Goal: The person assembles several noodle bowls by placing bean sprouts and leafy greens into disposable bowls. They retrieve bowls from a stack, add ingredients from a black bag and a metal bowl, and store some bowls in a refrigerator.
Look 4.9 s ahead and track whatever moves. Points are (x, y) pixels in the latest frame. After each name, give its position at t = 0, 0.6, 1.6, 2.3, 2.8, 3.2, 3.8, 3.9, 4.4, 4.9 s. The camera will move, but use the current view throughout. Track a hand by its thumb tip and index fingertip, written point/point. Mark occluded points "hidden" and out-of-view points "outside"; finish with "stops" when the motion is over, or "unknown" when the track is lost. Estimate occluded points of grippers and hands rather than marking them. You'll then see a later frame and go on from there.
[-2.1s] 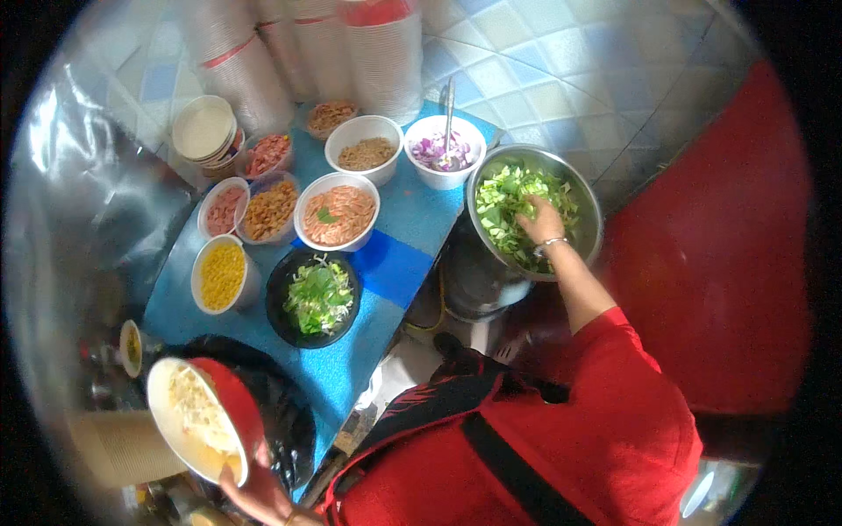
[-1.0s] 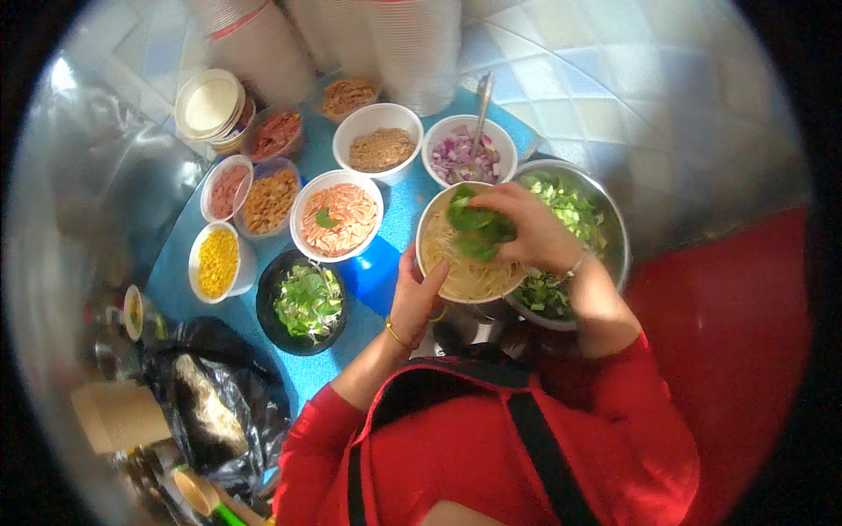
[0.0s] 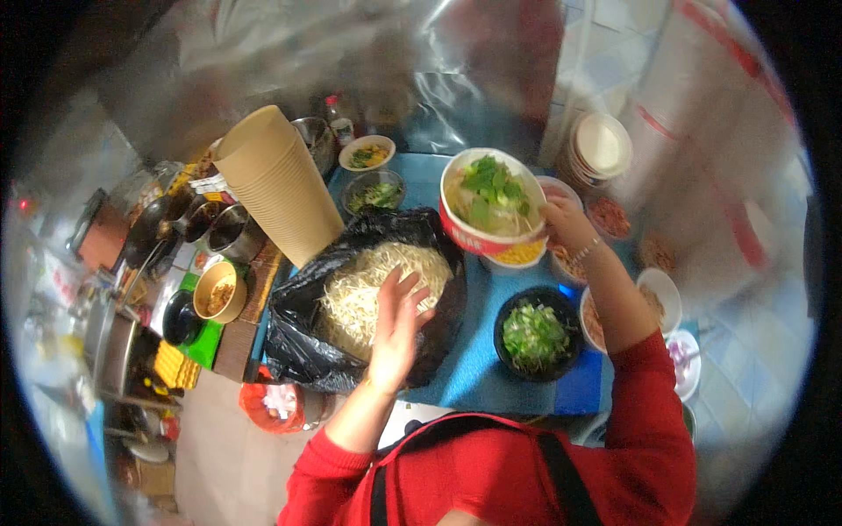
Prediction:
red paper bowl: (492, 201) (453, 166) stops
red paper bowl: (601, 143) (601, 143) (604, 131) (348, 265) (254, 387) (240, 407) (265, 343) (277, 337) (365, 299) (318, 294)
handful of leafy greens: (493, 187) (457, 160) stops
handful of bean sprouts: hidden hidden hidden hidden (343, 297) (345, 304) (364, 282) (370, 273) (355, 289) (321, 293)
left hand: (406, 299)/(398, 272) (321, 350)/(316, 337) (337, 353)/(329, 337) (312, 304)/(303, 280) (244, 424)/(236, 411) (231, 441)/(225, 428) (239, 369)/(235, 362) (245, 356)/(240, 351) (329, 294)/(325, 310) (288, 312)/(286, 313)
right hand: (541, 206)/(535, 217) (471, 170)/(474, 176) (600, 152)/(598, 147) (425, 293)/(415, 286) (347, 313)/(342, 279) (354, 319)/(343, 289) (370, 288)/(361, 270) (377, 279)/(368, 259) (364, 300)/(346, 278) (401, 323)/(390, 289)

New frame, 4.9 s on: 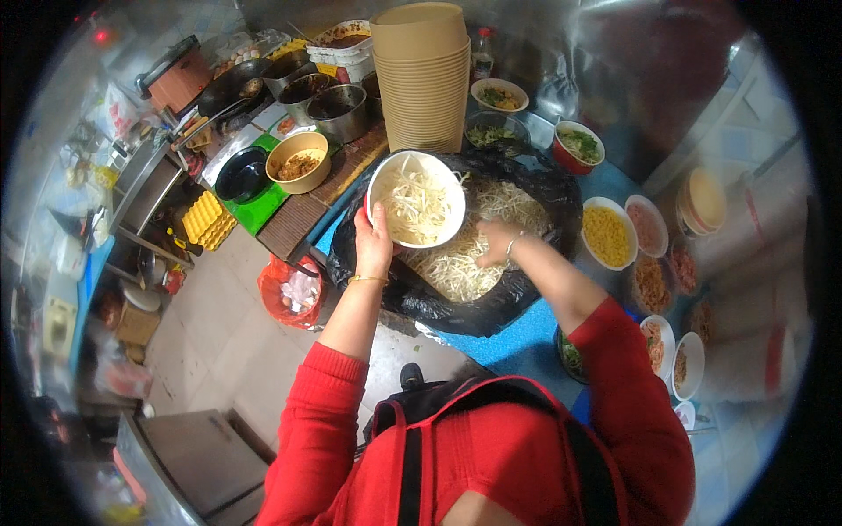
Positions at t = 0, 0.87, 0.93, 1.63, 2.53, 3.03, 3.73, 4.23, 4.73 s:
red paper bowl: (416, 200) (452, 223) (448, 223) (392, 214) (442, 220) (441, 203) (587, 295) (635, 385) (622, 434)
handful of leafy greens: hidden hidden hidden hidden hidden hidden (584, 510) (598, 524) (655, 447)
handful of bean sprouts: (417, 201) (450, 224) (447, 224) (391, 218) (445, 224) (443, 203) (591, 298) (623, 381) (605, 427)
left hand: (377, 204)/(368, 205) (407, 215)/(406, 219) (401, 217)/(405, 219) (336, 222)/(361, 217) (398, 218)/(398, 223) (396, 197)/(405, 196) (581, 291)/(569, 275) (617, 346)/(611, 348) (601, 400)/(598, 393)
right hand: (480, 266)/(481, 229) (469, 205)/(467, 187) (477, 199)/(477, 179) (489, 222)/(490, 215) (476, 198)/(473, 183) (563, 289)/(565, 272) (575, 496)/(588, 521) (589, 522)/outside (632, 444)/(654, 433)

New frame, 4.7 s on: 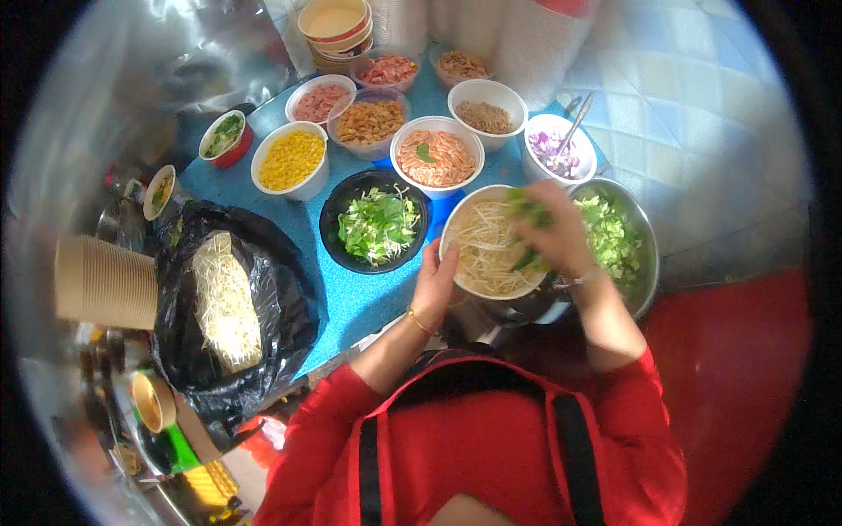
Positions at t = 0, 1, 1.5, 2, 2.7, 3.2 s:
red paper bowl: (496, 243) (307, 196) (345, 132) (212, 117) (212, 131) (212, 131)
red paper bowl: (333, 18) (333, 18) (333, 18) (333, 18) (338, 18) (227, 24)
handful of leafy greens: (529, 221) (307, 186) (344, 124) (212, 112) (211, 128) (211, 128)
handful of bean sprouts: (489, 247) (317, 225) (343, 155) (203, 130) hidden hidden
left hand: (449, 245)/(446, 239) (266, 233)/(295, 219) (365, 256)/(360, 277) (310, 363)/(313, 354) (306, 376)/(308, 367) (212, 371)/(218, 354)
right hand: (522, 231)/(527, 195) (365, 147)/(371, 143) (396, 104)/(398, 114) (241, 116)/(246, 117) (337, 42)/(335, 37) (281, 41)/(269, 39)

